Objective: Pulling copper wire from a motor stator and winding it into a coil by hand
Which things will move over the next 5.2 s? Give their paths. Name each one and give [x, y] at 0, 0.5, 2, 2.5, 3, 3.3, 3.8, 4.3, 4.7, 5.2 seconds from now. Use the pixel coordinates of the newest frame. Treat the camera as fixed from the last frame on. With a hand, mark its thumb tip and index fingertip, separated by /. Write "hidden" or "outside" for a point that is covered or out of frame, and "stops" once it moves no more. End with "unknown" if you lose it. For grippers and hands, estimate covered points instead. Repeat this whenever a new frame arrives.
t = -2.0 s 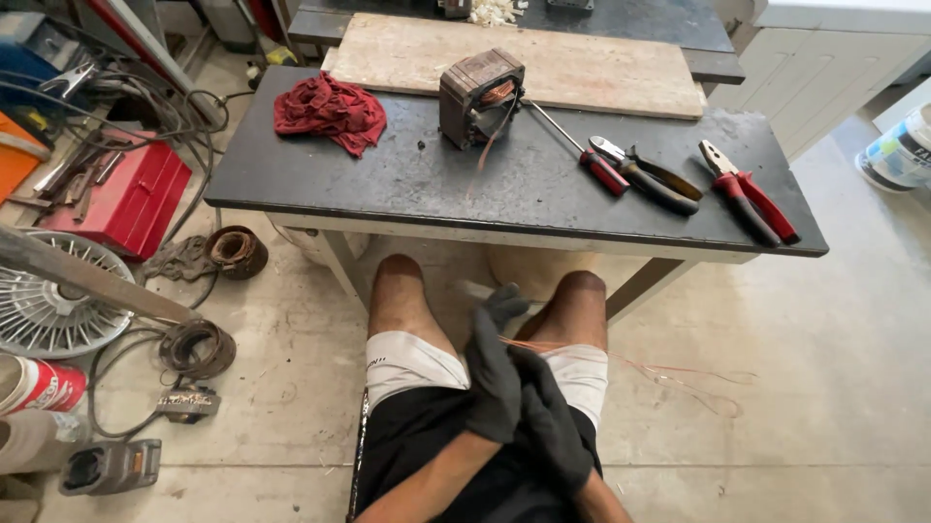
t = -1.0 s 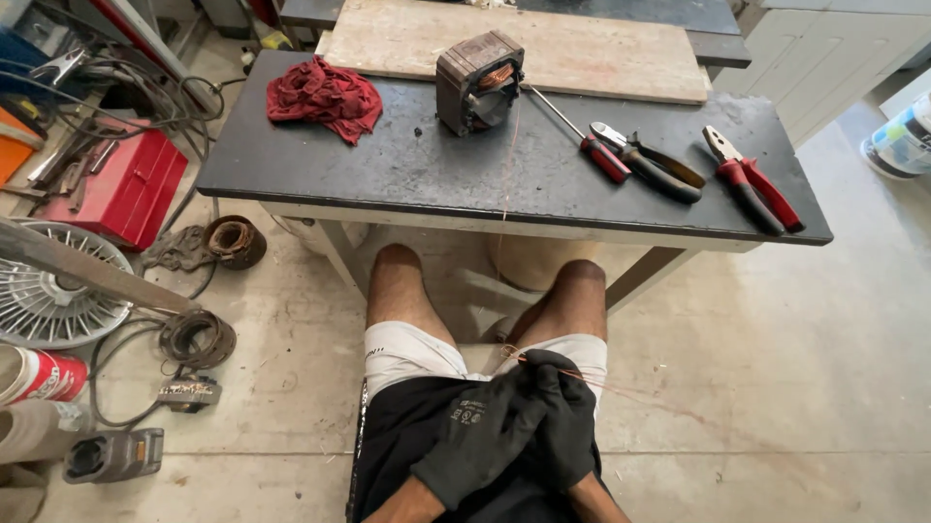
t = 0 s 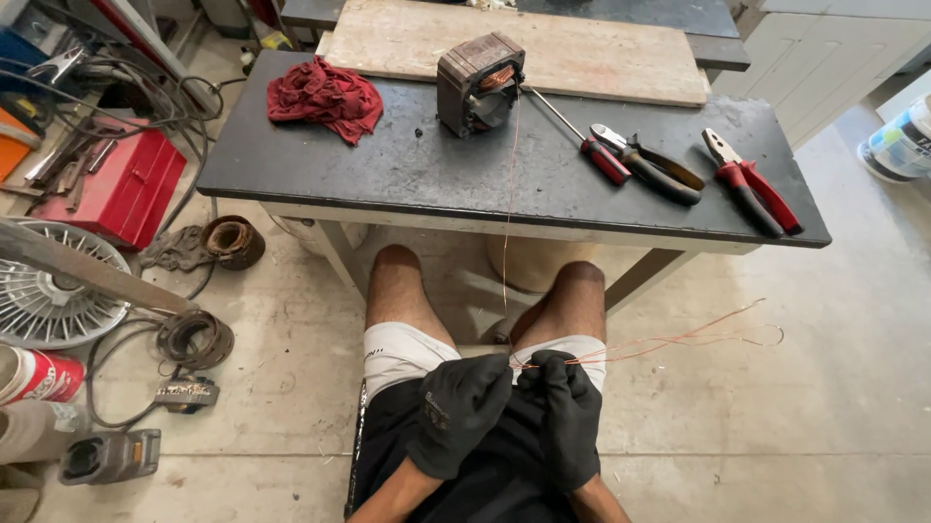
thin copper wire bundle: [604, 356] [610, 351] [502, 282] [517, 283] [506, 236] [500, 250] [489, 251] [499, 251] [488, 264] [493, 254]
left hand: [506, 376]/[503, 358] [501, 369]/[508, 363] [501, 359]/[505, 377] [474, 345]/[456, 323] [524, 253]/[529, 265] [522, 170]/[519, 212] [513, 157]/[514, 198] [529, 159]/[531, 203] [518, 155]/[515, 197] [512, 139]/[513, 176]
right hand: [554, 361]/[536, 361] [564, 358]/[545, 360] [504, 331]/[486, 342] [510, 324]/[510, 344] [505, 326]/[504, 357] [501, 337]/[493, 365] [519, 333]/[501, 311] [490, 271]/[471, 285] [495, 334]/[485, 333] [486, 350]/[485, 356]

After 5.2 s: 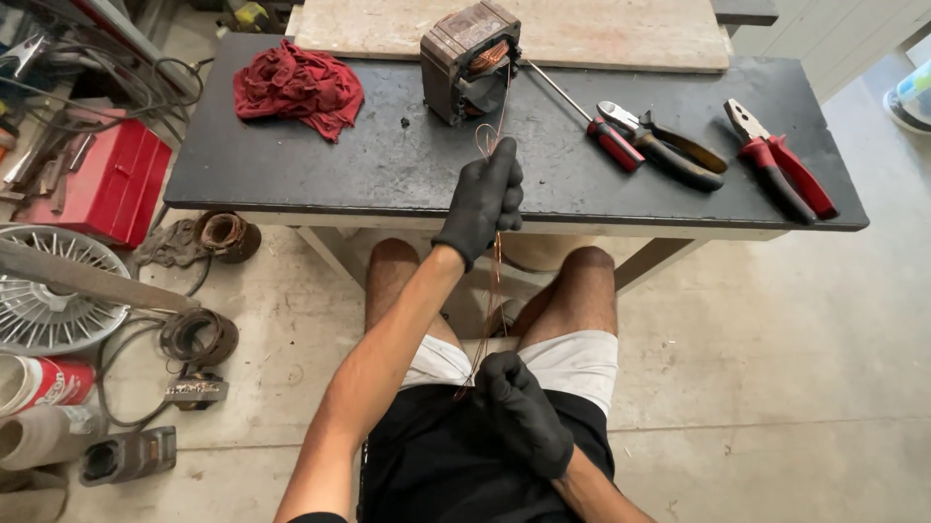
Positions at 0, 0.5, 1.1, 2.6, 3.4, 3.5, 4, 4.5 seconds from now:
thin copper wire bundle: [495, 269] [500, 256] [504, 241] [498, 254] [491, 296] [489, 280] [463, 279] [431, 273]
left hand: [511, 138]/[514, 179] [517, 121]/[522, 162] [523, 94]/[530, 131] [523, 111]/[530, 147] [510, 214]/[520, 232] [509, 190]/[515, 212] [490, 182]/[503, 207] [466, 167]/[480, 194]
right hand: [492, 374]/[492, 378] [515, 342]/[500, 326] [487, 342]/[486, 347] [450, 344]/[465, 393] [446, 371]/[449, 439] [445, 372]/[451, 437] [501, 356]/[491, 316] [608, 125]/[615, 104]

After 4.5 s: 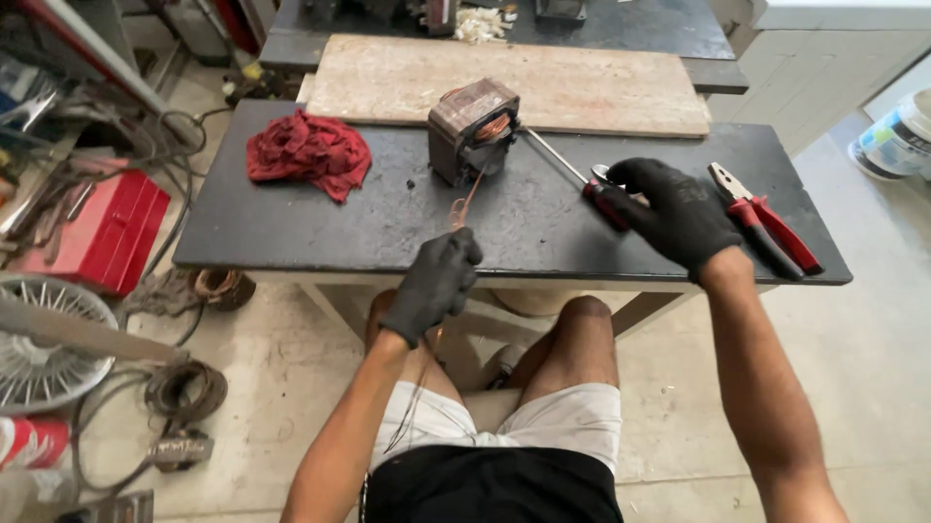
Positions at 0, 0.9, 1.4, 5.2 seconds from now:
thin copper wire bundle: [433, 337] [503, 294] [513, 292] [555, 307]
left hand: [467, 235]/[481, 259] [502, 194]/[520, 221] [516, 233]/[512, 222] [576, 317]/[602, 273]
right hand: [602, 198]/[607, 178] [516, 152]/[504, 141] [494, 153]/[491, 139] [660, 408]/[638, 400]

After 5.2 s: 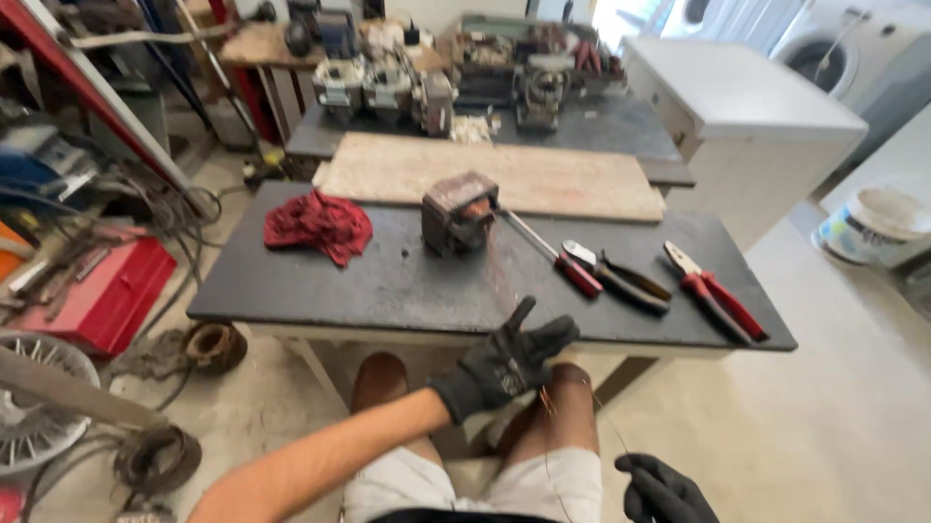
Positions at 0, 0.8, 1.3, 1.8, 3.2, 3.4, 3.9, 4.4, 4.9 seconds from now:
thin copper wire bundle: [535, 370] [542, 351] [552, 361] [568, 382] [622, 450] [610, 465] [637, 487] [602, 460] [574, 499]
left hand: [554, 380]/[576, 339] [583, 382]/[603, 356] [592, 402]/[586, 405] [625, 439]/[609, 441] [712, 521]/[756, 492] outside/[753, 513] [644, 470]/[653, 443] [589, 479]/[578, 443] [566, 483]/[558, 475]
right hand: [636, 471]/[616, 465] [657, 508]/[654, 512] [683, 493]/[657, 483] outside/[729, 507] outside/[837, 500] outside outside [638, 502]/[637, 468] outside

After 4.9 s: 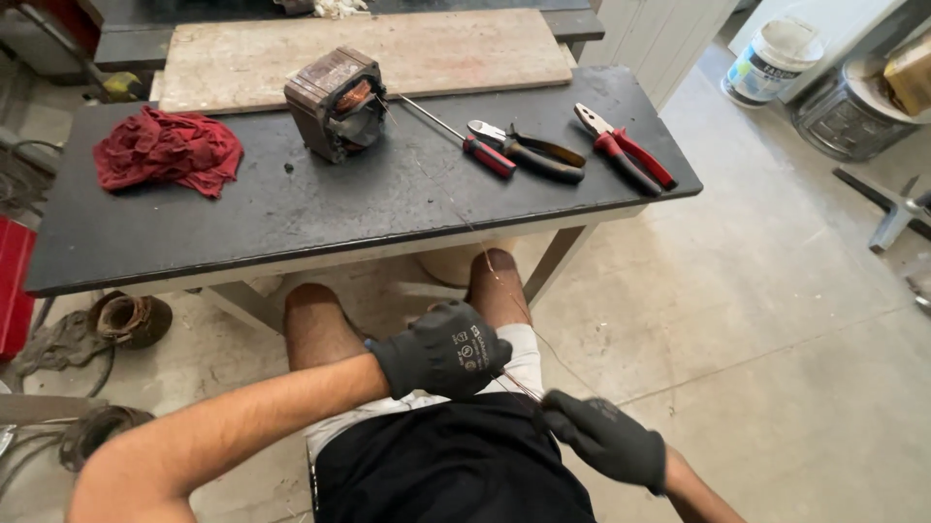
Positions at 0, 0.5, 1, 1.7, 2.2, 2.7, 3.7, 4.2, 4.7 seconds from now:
thin copper wire bundle: [502, 372] [688, 303] [523, 334] [493, 334] [518, 315] [553, 309] [586, 362] [507, 311] [382, 334]
left hand: [491, 360]/[483, 356] [524, 394]/[521, 364] [476, 378]/[493, 368] [462, 367]/[481, 356] [479, 359]/[496, 335] [485, 387]/[460, 337] [494, 429]/[481, 374] [510, 320]/[518, 372] [377, 344]/[393, 379]
right hand: [561, 420]/[545, 416] [671, 339]/[671, 366] [513, 381]/[497, 394] [513, 384]/[484, 385] [507, 379]/[485, 359] [531, 348]/[522, 379] [531, 370]/[532, 407] [515, 434]/[517, 424] [407, 473]/[395, 442]

